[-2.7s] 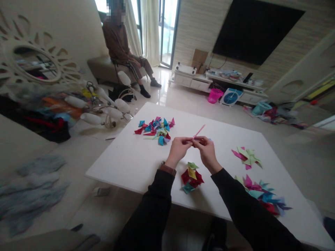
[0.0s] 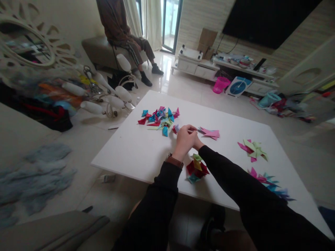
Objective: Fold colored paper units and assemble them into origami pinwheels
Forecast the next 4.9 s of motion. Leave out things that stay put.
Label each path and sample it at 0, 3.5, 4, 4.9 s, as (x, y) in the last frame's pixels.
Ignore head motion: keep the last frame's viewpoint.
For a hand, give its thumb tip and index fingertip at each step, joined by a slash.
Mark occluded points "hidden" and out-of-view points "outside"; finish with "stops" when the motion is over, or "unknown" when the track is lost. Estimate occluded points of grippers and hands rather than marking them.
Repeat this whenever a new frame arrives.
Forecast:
light green folded paper unit: (166, 123) (166, 123) (174, 127) (193, 138)
left hand: (194, 133)/(198, 131) (195, 131)/(198, 131) (189, 128)/(192, 127) (194, 141)/(193, 134)

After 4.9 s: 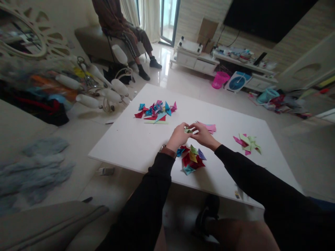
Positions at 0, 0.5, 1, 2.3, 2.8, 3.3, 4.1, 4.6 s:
light green folded paper unit: (188, 130) (188, 141) (187, 144) (190, 148) stops
red, light blue and green paper plane: (156, 120) (156, 120) (156, 120) (181, 116) (204, 123) (208, 126) stops
blue and pink paper pinwheel: (171, 108) (171, 108) (171, 108) (171, 108) (171, 108) (167, 108) (234, 140) (246, 161)
left hand: (190, 134)/(189, 127) (173, 139)/(175, 138) (175, 150)/(175, 147) (179, 143)/(178, 143) (182, 143)/(181, 143) (179, 133)/(179, 134) (185, 137)/(182, 135) (188, 140)/(186, 138)
right hand: (188, 134)/(188, 131) (188, 142)/(186, 139) (187, 142)/(185, 141) (190, 117)/(188, 116) (203, 126)/(204, 124) (167, 112)/(167, 106) (232, 142)/(230, 143) (245, 163)/(245, 164)

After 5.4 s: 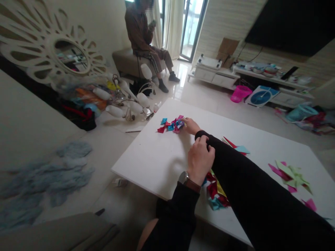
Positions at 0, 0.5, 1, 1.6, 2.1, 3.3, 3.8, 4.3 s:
lavender paper pinwheel: (181, 123) (181, 123) (179, 127) (260, 157) (315, 218) hidden hidden hidden
left hand: (209, 146)/(210, 140) (212, 147)/(214, 142) (212, 145)/(213, 140) (222, 151)/(223, 147) (231, 161)/(233, 158) (211, 146)/(214, 144) (212, 147)/(216, 146) (205, 141)/(208, 141)
right hand: (183, 126)/(179, 121) (189, 130)/(185, 125) (178, 131)/(176, 126) (266, 161)/(259, 156) (323, 222)/(319, 222) (185, 130)/(183, 130) (183, 128)/(184, 124) unknown

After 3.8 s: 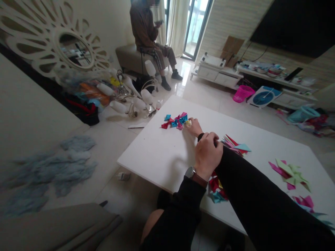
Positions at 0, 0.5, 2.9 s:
left hand: (216, 142)/(220, 141) (209, 136)/(212, 137) unknown

